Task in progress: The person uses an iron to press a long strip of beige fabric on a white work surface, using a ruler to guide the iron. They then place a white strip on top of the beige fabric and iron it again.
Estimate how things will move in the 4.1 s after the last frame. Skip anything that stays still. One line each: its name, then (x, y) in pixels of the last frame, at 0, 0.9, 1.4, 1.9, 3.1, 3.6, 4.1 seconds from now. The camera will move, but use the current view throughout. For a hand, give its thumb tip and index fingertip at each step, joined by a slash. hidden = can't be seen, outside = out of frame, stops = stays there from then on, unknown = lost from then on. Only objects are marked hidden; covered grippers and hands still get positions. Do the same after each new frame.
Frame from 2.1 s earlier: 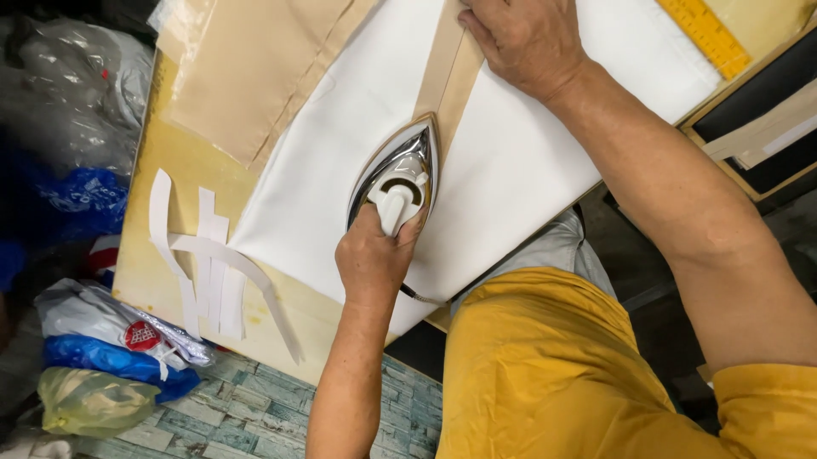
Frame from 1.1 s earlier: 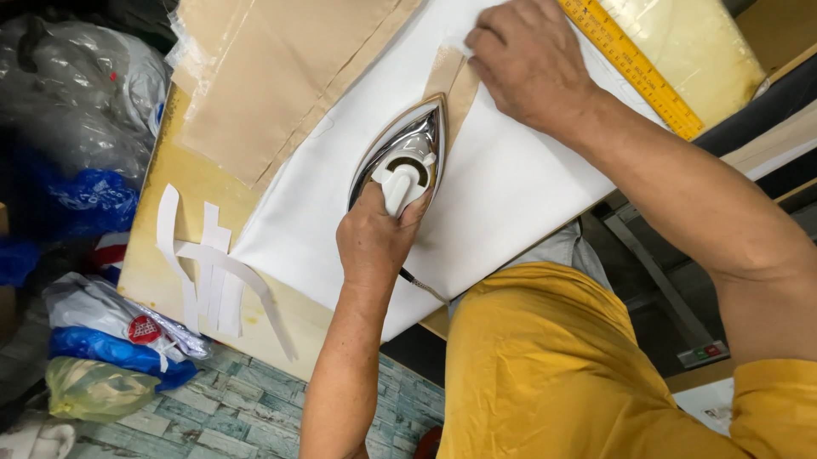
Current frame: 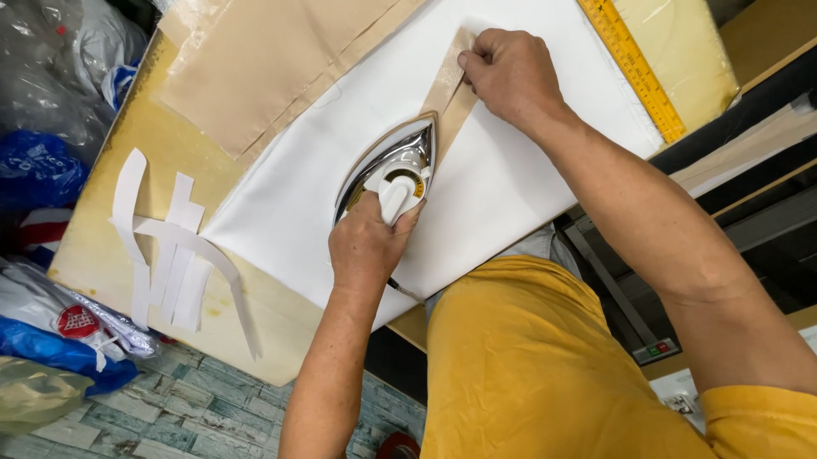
chrome iron with white handle: (389, 185) (403, 161) (409, 143) (414, 127) (436, 97) (441, 106) (453, 123)
yellow ruler: (625, 54) (625, 54) (625, 54) (625, 54) outside (658, 48) (609, 107)
narrow folded beige fabric strip: (443, 115) (460, 101) (466, 93) (468, 84) (451, 123) stops
left hand: (419, 209)/(376, 221) (433, 187)/(386, 199) (442, 171)/(393, 184) (449, 157)/(398, 171) (462, 123)/(408, 142) (470, 115)/(420, 132) (467, 115)/(422, 111)
right hand: (467, 58)/(476, 79) (468, 46)/(486, 56) (470, 40)/(478, 39) (475, 35)/(483, 37) (619, 61)/(640, 20) (674, 61)/(675, 39) (620, 125)/(632, 98)

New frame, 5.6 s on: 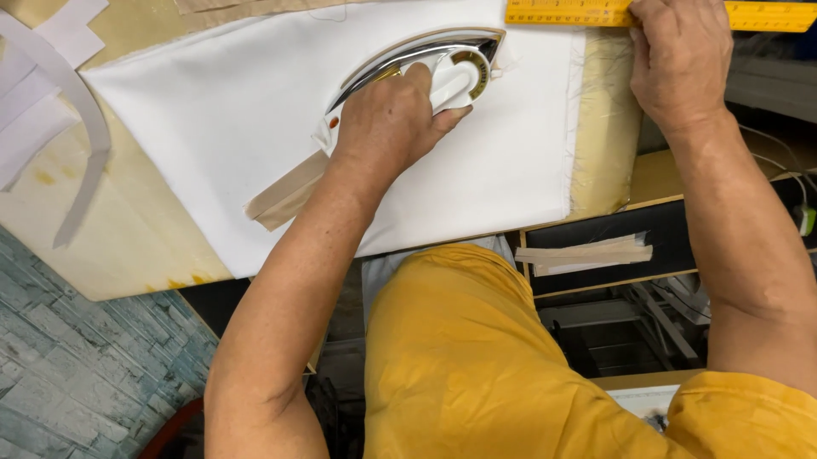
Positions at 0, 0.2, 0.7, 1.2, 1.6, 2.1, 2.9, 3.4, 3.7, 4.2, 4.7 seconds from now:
chrome iron with white handle: (428, 77) (406, 94) (344, 149) (322, 170) (291, 194) (247, 229) (207, 259) (181, 285) (165, 295) (118, 284) (89, 292)
yellow ruler: (657, 13) (621, 17) (535, 37) (501, 46) (491, 54) (435, 88) (412, 109) (388, 125) (377, 133) (387, 132) (362, 139)
left hand: (460, 112)/(412, 100) (439, 129)/(392, 120) (371, 179)/(327, 178) (349, 199)/(306, 201) (321, 223)/(279, 226) (281, 252)/(242, 257) (240, 280)/(204, 287) (209, 303)/(179, 314) (189, 315)/(166, 323) (131, 327)/(107, 331) (88, 332)/(63, 317)
right hand: (646, 22)/(640, 10) (619, 17)/(614, 10) (541, 64)/(540, 24) (473, 100)/(486, 41) (452, 112)/(464, 55) (383, 148)/(390, 103) (344, 176)/(347, 136) (316, 197)/(316, 159) (299, 207)/(300, 170) (302, 207)/(300, 170) (279, 221)/(275, 184)

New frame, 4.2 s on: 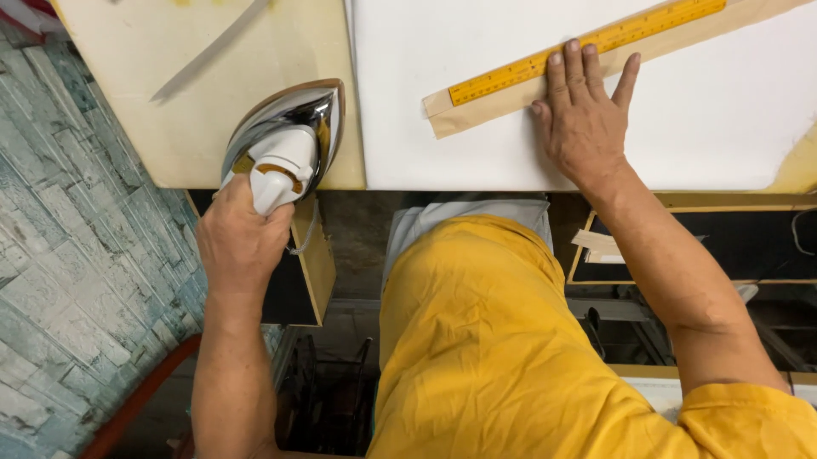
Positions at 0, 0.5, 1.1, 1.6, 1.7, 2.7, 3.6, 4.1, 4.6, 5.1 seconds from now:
chrome iron with white handle: (286, 147) (267, 144) (249, 148) (247, 159) stops
yellow ruler: (587, 47) (546, 53) (536, 55) (539, 51) (542, 51) (671, 110) (670, 119) stops
narrow folded beige fabric strip: (613, 59) (613, 59) (613, 59) (613, 59) (613, 59) (638, 18) (714, 213) (680, 313) (686, 319) (733, 256)
left hand: (277, 209)/(252, 207) (247, 199)/(214, 173) (259, 196)/(261, 195) (288, 215)/(277, 204) (336, 219)/(325, 207) (529, 114)/(511, 110) (567, 259)/(557, 258) (606, 299)/(594, 294) (619, 298)/(607, 291) (573, 251)/(564, 242)
right hand: (530, 100)/(549, 50) (489, 114)/(505, 64) (491, 118)/(508, 68) (502, 118)/(514, 69) (511, 117)/(521, 73) (675, 170)/(665, 146) (759, 219)/(752, 197) (678, 290)/(673, 286) (652, 295)/(649, 293) (592, 270)/(585, 267)

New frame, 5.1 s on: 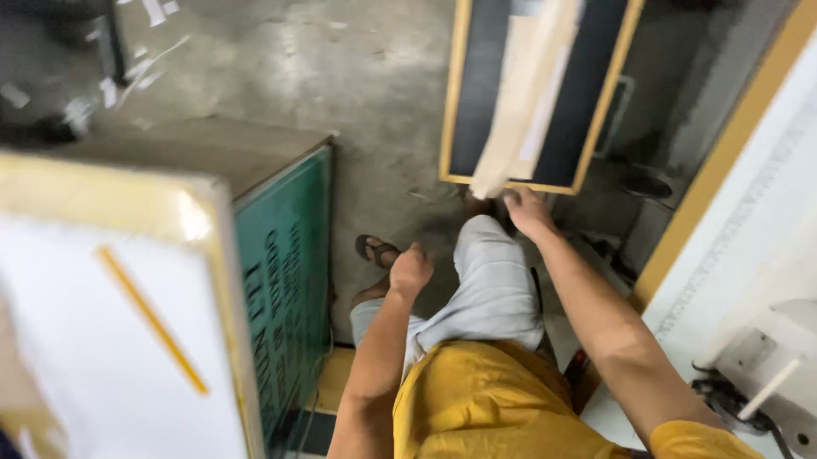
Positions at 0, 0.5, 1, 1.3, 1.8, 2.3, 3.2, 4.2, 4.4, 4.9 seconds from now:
yellow ruler: (153, 319) (153, 319) (153, 319) (153, 319) (137, 301) (176, 269) (95, 190) stops
wide beige fabric strip: (62, 265) (62, 265) (62, 265) (62, 265) (62, 265) (119, 227) (156, 283) (103, 373) stops
left hand: (427, 255)/(421, 256) (345, 332)/(346, 327) (258, 382)/(267, 371) (260, 427)/(273, 413) (46, 387)/(55, 380) (14, 304)/(0, 296) (104, 362)/(104, 359) outside outside outside
right hand: (507, 192)/(514, 187) (522, 228)/(538, 216) outside outside (115, 366)/(102, 362) (143, 258)/(139, 266) (41, 274)/(84, 247) (180, 414)/(143, 408) (187, 428)/(157, 420) (162, 355)/(124, 345)

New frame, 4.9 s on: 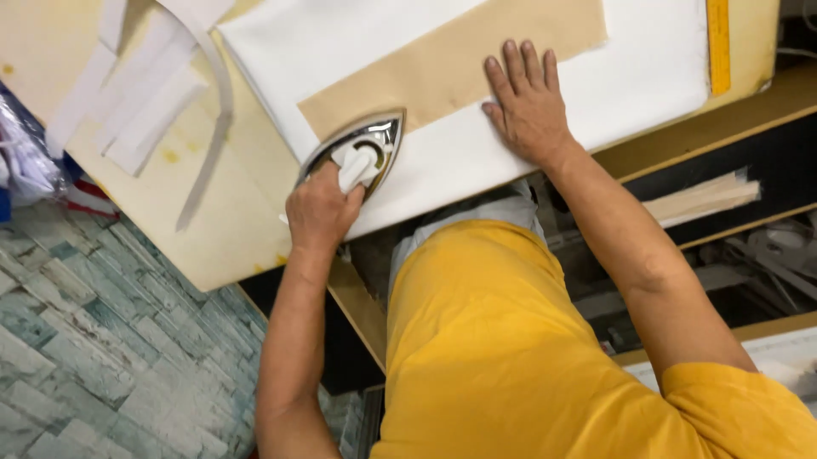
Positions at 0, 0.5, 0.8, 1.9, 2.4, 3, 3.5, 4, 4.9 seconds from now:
chrome iron with white handle: (357, 156) (545, 57) outside (356, 121) outside outside (391, 124) (375, 118) (483, 59)
left hand: (359, 183)/(337, 187) (500, 111)/(474, 108) (603, 62)/(575, 53) (347, 161)/(329, 163) (568, 80)/(538, 76) (580, 40)/(553, 43) (375, 143)/(358, 153) (376, 145)/(354, 140) (442, 95)/(424, 99)
right hand: (485, 102)/(491, 58) (636, 44)/outside (721, 70)/(731, 35) (567, 12)/outside (726, 37)/outside (649, 72)/(660, 30) (573, 80)/(591, 28) (586, 75)/(613, 22) (583, 84)/(596, 30)

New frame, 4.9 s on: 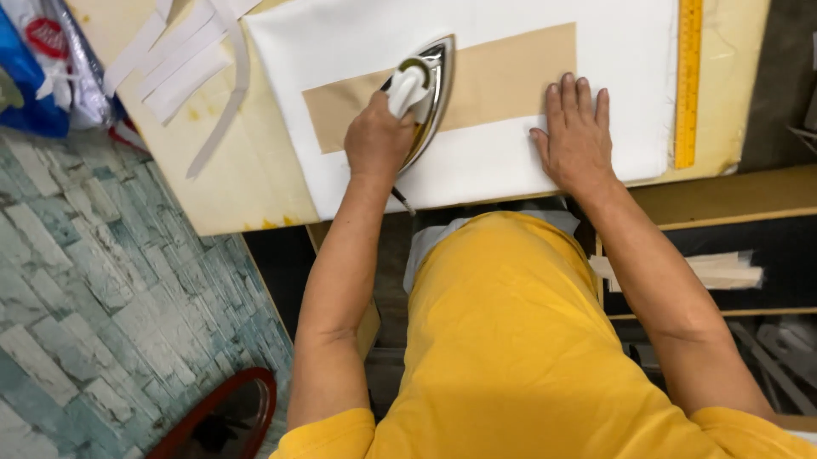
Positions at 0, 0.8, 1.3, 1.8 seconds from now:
chrome iron with white handle: (417, 96) (182, 208) (205, 218) (208, 221)
long white strip: (151, 31) (151, 31) (196, 2) (216, 56)
left hand: (406, 116)/(392, 116) (181, 241)/(166, 235) (208, 242)/(209, 239) (211, 244)/(206, 240)
right hand: (536, 132)/(554, 87) (384, 113)/(366, 75) (173, 9)/outside (211, 62)/(183, 50)

